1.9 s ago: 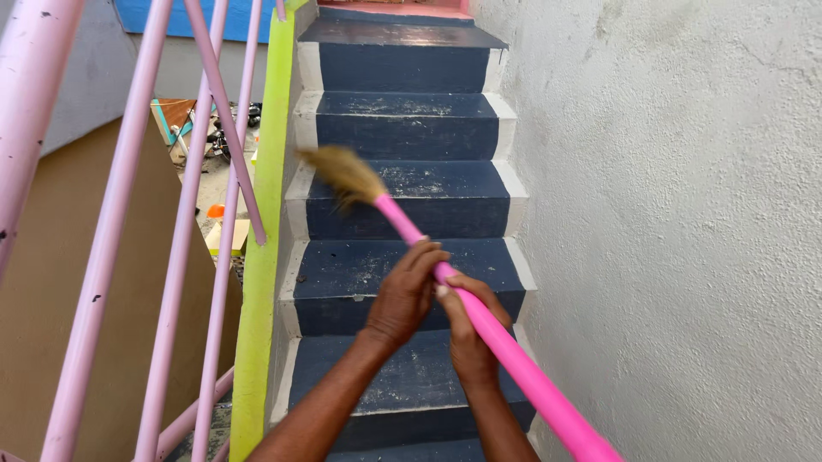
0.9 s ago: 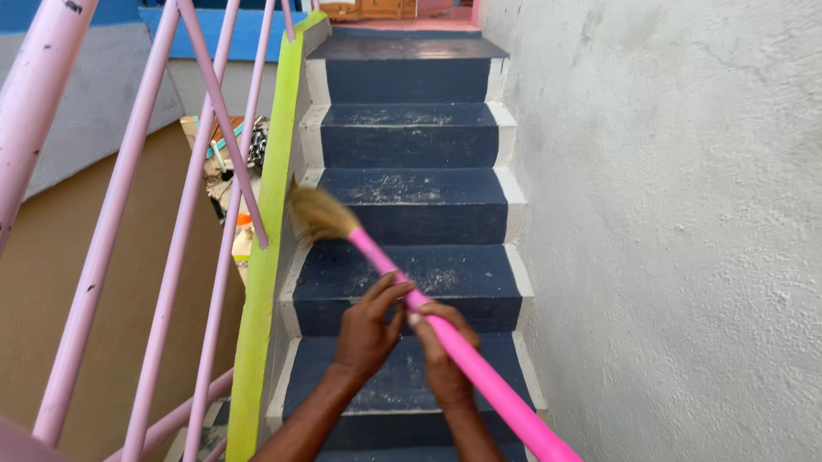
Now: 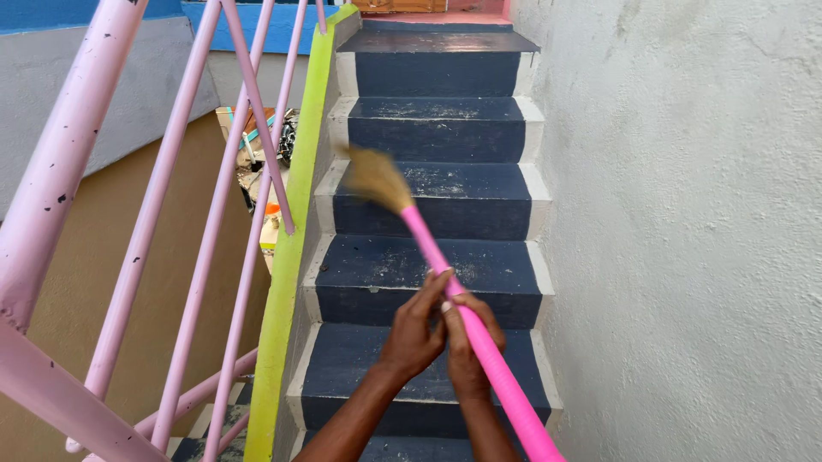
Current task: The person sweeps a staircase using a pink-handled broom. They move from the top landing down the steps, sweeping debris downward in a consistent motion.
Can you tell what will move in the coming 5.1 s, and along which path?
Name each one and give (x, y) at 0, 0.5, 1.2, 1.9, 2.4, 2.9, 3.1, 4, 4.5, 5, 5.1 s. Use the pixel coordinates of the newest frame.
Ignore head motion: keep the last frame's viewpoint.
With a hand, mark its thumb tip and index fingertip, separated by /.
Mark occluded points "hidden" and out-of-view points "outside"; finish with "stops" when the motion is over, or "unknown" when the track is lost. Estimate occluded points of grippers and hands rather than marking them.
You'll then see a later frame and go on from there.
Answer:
pink-handled grass broom: (426, 243) (372, 239) (522, 239) (389, 299) (464, 262) (537, 272) (570, 306) (483, 337) (371, 359) (389, 351) (371, 350)
left hand: (445, 314)/(451, 268) (374, 295)/(372, 273) (517, 272)/(520, 264) (415, 324)/(391, 311) (486, 298)/(454, 271) (535, 337)/(524, 306) (556, 377)/(551, 348) (473, 436)/(459, 395) (394, 441)/(383, 420) (390, 402)/(402, 405) (376, 404)/(391, 403)
right hand: (450, 306)/(453, 296) (385, 258)/(388, 251) (521, 299)/(526, 289) (416, 372)/(410, 349) (503, 330)/(489, 306) (516, 392)/(540, 347) (546, 424)/(557, 384) (464, 428)/(456, 406) (395, 440)/(381, 420) (395, 398)/(380, 405) (384, 402)/(369, 403)

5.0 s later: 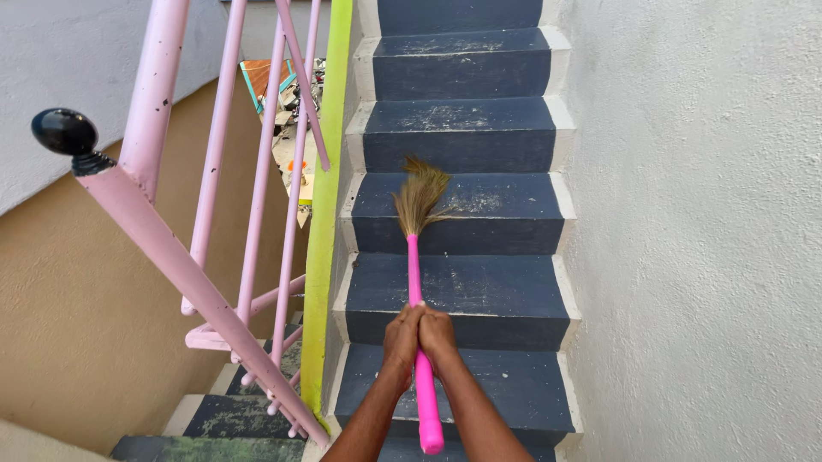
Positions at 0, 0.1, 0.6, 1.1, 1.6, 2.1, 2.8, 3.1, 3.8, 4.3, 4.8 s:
pink-handled grass broom: (415, 269) (400, 268) (411, 253) (444, 265) (450, 288) (489, 250) (413, 252) (432, 258) (387, 290) (384, 303) (425, 275)
left hand: (419, 304)/(428, 310) (407, 304)/(419, 308) (435, 297)/(431, 291) (506, 338)/(481, 318) (464, 335)/(475, 340) (498, 331)/(496, 313) (435, 293)/(433, 288) (434, 305)/(435, 301) (421, 347)/(408, 341) (430, 363)/(421, 353) (481, 363)/(458, 344)
right hand: (422, 309)/(409, 316) (413, 312)/(400, 314) (440, 295)/(429, 291) (509, 334)/(493, 326) (473, 329)/(460, 330) (504, 326)/(495, 309) (443, 295)/(430, 296) (441, 302)/(427, 298) (425, 346)/(408, 336) (435, 368)/(424, 355) (480, 368)/(470, 345)

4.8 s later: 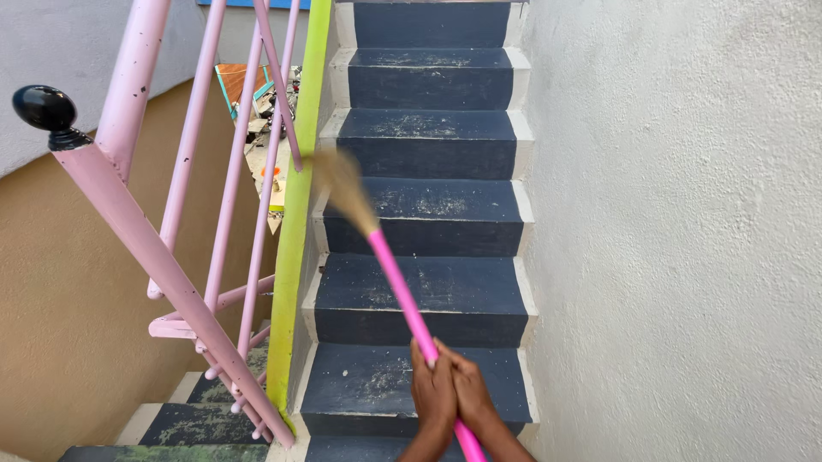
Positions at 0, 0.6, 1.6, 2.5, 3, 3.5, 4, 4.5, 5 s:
pink-handled grass broom: (393, 273) (386, 288) (376, 301) (425, 299) (419, 287) (398, 298) (515, 346) (453, 336) (444, 365)
left hand: (441, 353)/(421, 338) (421, 337)/(415, 333) (421, 351)/(406, 344) (425, 349)/(425, 342) (423, 366)/(420, 356) (422, 362)/(425, 354) (492, 417)/(497, 411) (451, 390)/(459, 396) (428, 424)/(436, 425)
right hand: (442, 360)/(433, 340) (419, 340)/(404, 337) (411, 358)/(398, 355) (430, 349)/(419, 341) (432, 374)/(430, 355) (423, 365)/(414, 349) (494, 416)/(500, 408) (456, 392)/(443, 384) (437, 432)/(429, 419)

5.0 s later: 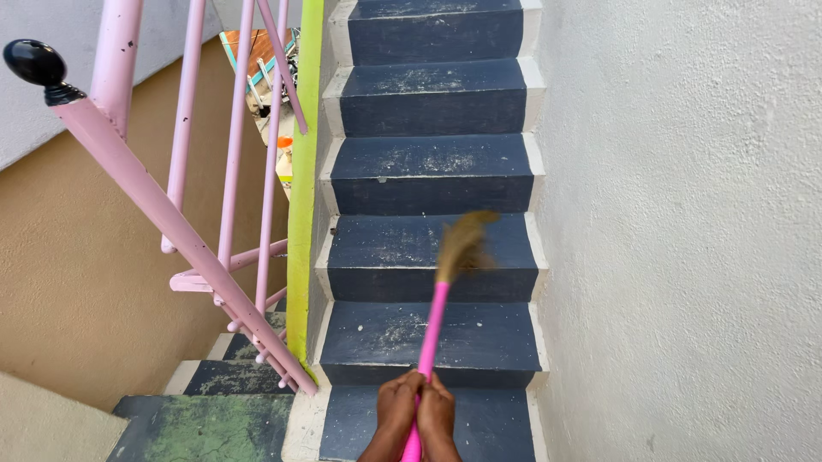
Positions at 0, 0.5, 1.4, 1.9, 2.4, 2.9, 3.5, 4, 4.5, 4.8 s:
pink-handled grass broom: (434, 318) (410, 323) (386, 331) (395, 284) (405, 269) (396, 333) (397, 329) (436, 291) (387, 299) (366, 328)
left hand: (416, 373)/(426, 375) (411, 391)/(411, 384) (426, 372)/(420, 369) (419, 326)/(423, 296) (442, 321)/(449, 297) (446, 379)/(447, 353) (438, 375)/(440, 353) (456, 349)/(461, 323) (410, 372)/(417, 339) (375, 404)/(387, 361)
right hand: (427, 381)/(421, 370) (420, 396)/(418, 380) (437, 381)/(423, 382) (423, 311)/(422, 323) (465, 319)/(451, 321) (469, 364)/(454, 372) (453, 368)/(450, 389) (462, 345)/(452, 341) (422, 364)/(411, 360) (392, 378)/(386, 381)

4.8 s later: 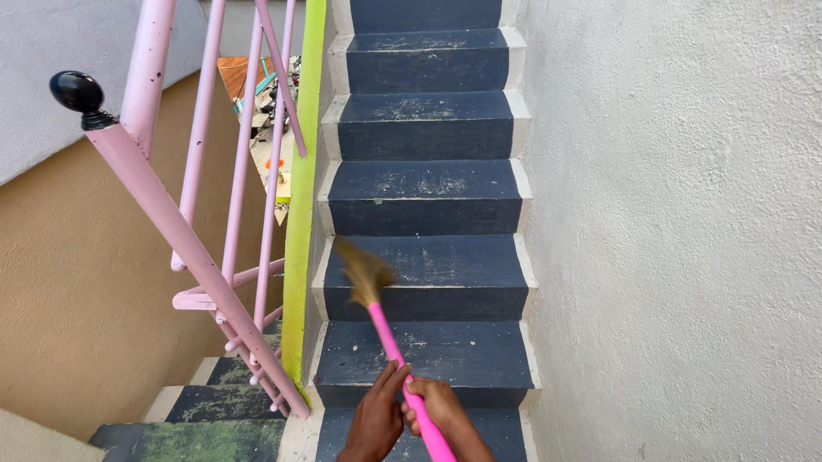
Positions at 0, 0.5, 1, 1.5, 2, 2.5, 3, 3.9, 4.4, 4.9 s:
pink-handled grass broom: (385, 334) (450, 321) (385, 320) (433, 326) (339, 321) (373, 269) (353, 263) (365, 227) (378, 205) (392, 198)
left hand: (398, 405)/(408, 364) (421, 393)/(444, 359) (393, 381)/(414, 346) (404, 395)/(412, 355) (363, 381)/(370, 335) (377, 289)/(387, 276) (354, 289)/(363, 269) (370, 235)/(374, 226) (387, 227)/(385, 225) (385, 220)/(394, 210)
right hand: (411, 382)/(404, 386) (444, 369)/(436, 364) (418, 363)/(408, 369) (416, 356)/(404, 358) (363, 355)/(356, 373) (385, 293)/(376, 278) (312, 261)/(336, 262) (333, 226)/(352, 228) (351, 200)/(369, 209) (366, 196)/(371, 214)

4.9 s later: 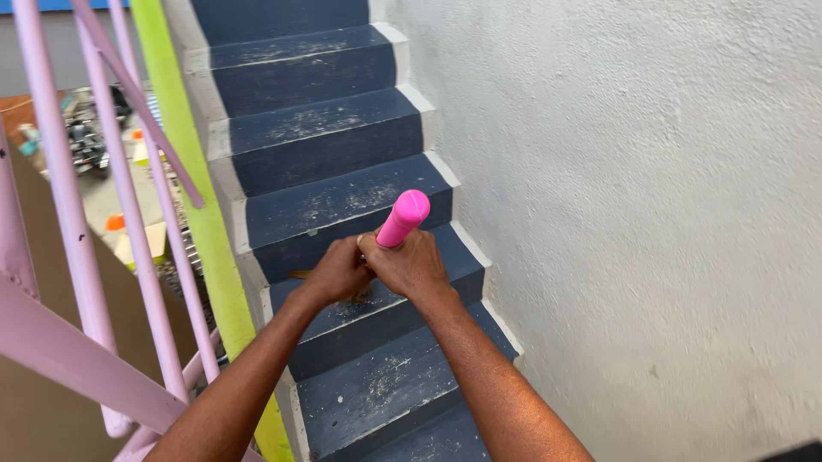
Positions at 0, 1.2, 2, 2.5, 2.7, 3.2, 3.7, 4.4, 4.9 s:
pink-handled grass broom: (389, 236) (388, 262) (389, 246) (404, 247) (405, 252) (407, 253) (412, 255) (413, 242) (387, 245)
left hand: (381, 264)/(386, 249) (368, 278)/(386, 266) (376, 275)/(387, 262) (379, 274)/(399, 252) (379, 278)/(399, 257) (379, 279)/(402, 257) (383, 280)/(403, 256) (386, 267)/(400, 254) (373, 276)/(377, 263)
right hand: (366, 243)/(376, 265) (359, 271)/(361, 272) (358, 256)/(365, 261) (372, 256)/(372, 264) (374, 260)/(379, 268) (377, 263)/(383, 268) (380, 267)/(382, 272) (383, 252)/(386, 260) (373, 264)/(379, 266)

